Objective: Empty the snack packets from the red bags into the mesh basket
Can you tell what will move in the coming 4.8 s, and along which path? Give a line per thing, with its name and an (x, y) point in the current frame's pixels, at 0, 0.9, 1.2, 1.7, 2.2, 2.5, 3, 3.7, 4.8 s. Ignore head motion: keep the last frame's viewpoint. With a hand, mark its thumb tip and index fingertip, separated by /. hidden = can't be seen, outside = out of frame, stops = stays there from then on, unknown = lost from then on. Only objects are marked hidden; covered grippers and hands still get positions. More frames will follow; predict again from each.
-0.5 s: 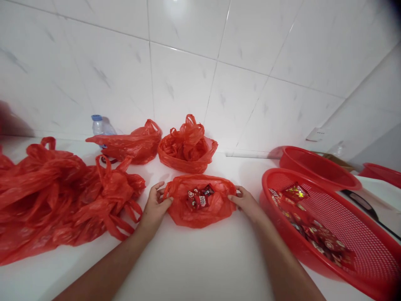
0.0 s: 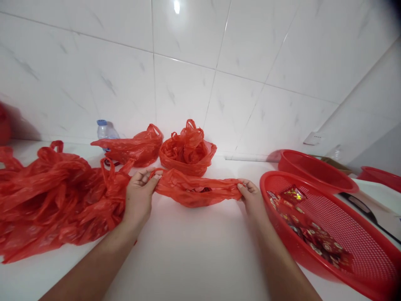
red plastic bag: (197, 189) (193, 191) (194, 189) (199, 191) (207, 193) (203, 199) (210, 207) (195, 198) (190, 201)
left hand: (160, 174)/(154, 169) (225, 216)/(221, 182) (210, 192)/(216, 196) (192, 170)/(192, 168) (197, 162)/(201, 153) (167, 155)/(153, 136) (211, 214)/(207, 203) (185, 181)/(183, 177) (189, 180)/(183, 179)
right hand: (238, 184)/(238, 182) (227, 195)/(226, 188) (240, 186)/(236, 179) (226, 191)/(228, 181) (222, 190)/(218, 188) (245, 181)/(239, 177) (236, 184)/(235, 181) (236, 167)/(234, 168) (188, 204)/(187, 179)

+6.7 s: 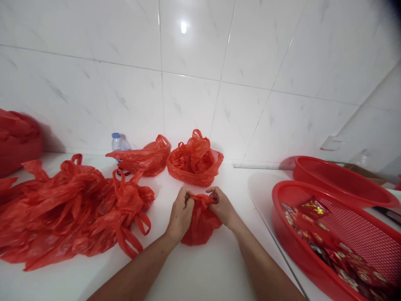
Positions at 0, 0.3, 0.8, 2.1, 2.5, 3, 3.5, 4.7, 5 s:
red plastic bag: (200, 220) (203, 221) (206, 221) (215, 227) (197, 225) (92, 201) (108, 202) hidden hidden
left hand: (192, 201)/(194, 200) (195, 205)/(201, 203) (194, 209)/(202, 205) (214, 247)/(216, 212) (190, 222)/(204, 210) (98, 207)/(103, 179) (114, 217)/(120, 196) (195, 143)/(193, 146) (194, 145)/(194, 154)
right hand: (208, 206)/(207, 193) (213, 204)/(206, 196) (218, 194)/(213, 193) (220, 196)/(218, 195) (220, 195)/(219, 196) (219, 197)/(217, 197) (219, 199)/(217, 198) (218, 195)/(221, 181) (195, 202)/(197, 184)

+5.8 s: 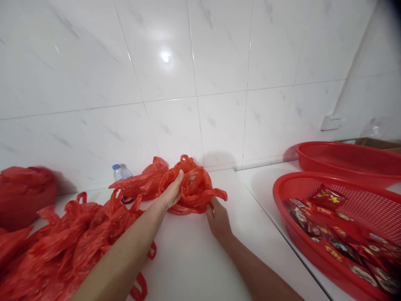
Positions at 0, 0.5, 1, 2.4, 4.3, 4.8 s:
red plastic bag: (199, 189) (233, 183) (217, 194) (199, 212) hidden (205, 242)
left hand: (183, 171)/(198, 173) (200, 185)/(199, 178) unknown
right hand: (209, 205)/(207, 207) (240, 190)/(237, 193) (233, 195)/(234, 193) (229, 202)/(231, 201) unknown

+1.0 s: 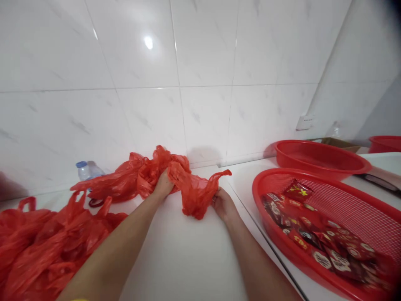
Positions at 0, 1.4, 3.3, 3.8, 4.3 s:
red plastic bag: (197, 192) (177, 213) hidden (180, 245) (170, 260)
right hand: (213, 192)/(214, 191) (209, 200)/(211, 198) unknown

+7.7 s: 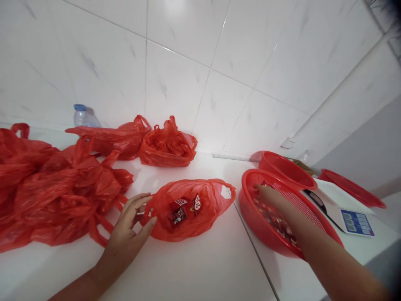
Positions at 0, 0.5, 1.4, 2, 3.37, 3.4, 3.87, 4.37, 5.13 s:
red plastic bag: (185, 209) (187, 209) (191, 211) (198, 206) (171, 209) (171, 209) (169, 211) (172, 207) (173, 202)
left hand: (154, 215)/(152, 197) (153, 216)/(154, 199) (155, 227)/(144, 199) (146, 176)/(142, 158) (172, 178)/(173, 182) (170, 177)/(171, 181) (166, 178)/(164, 184) (168, 184)/(166, 189) unknown

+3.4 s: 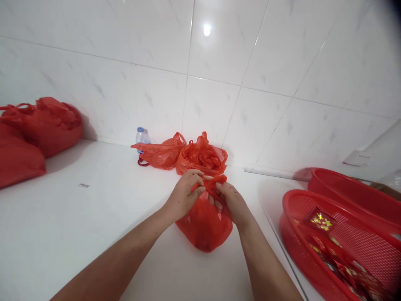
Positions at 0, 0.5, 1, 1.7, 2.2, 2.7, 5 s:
red plastic bag: (204, 219) (202, 221) (205, 218) (204, 213) (204, 211) (204, 211) (96, 210)
left hand: (204, 187)/(204, 192) (200, 188)/(197, 193) (201, 195)/(199, 199) unknown
right hand: (216, 183)/(209, 194) (208, 200)/(202, 187) (216, 189)/(209, 183) unknown

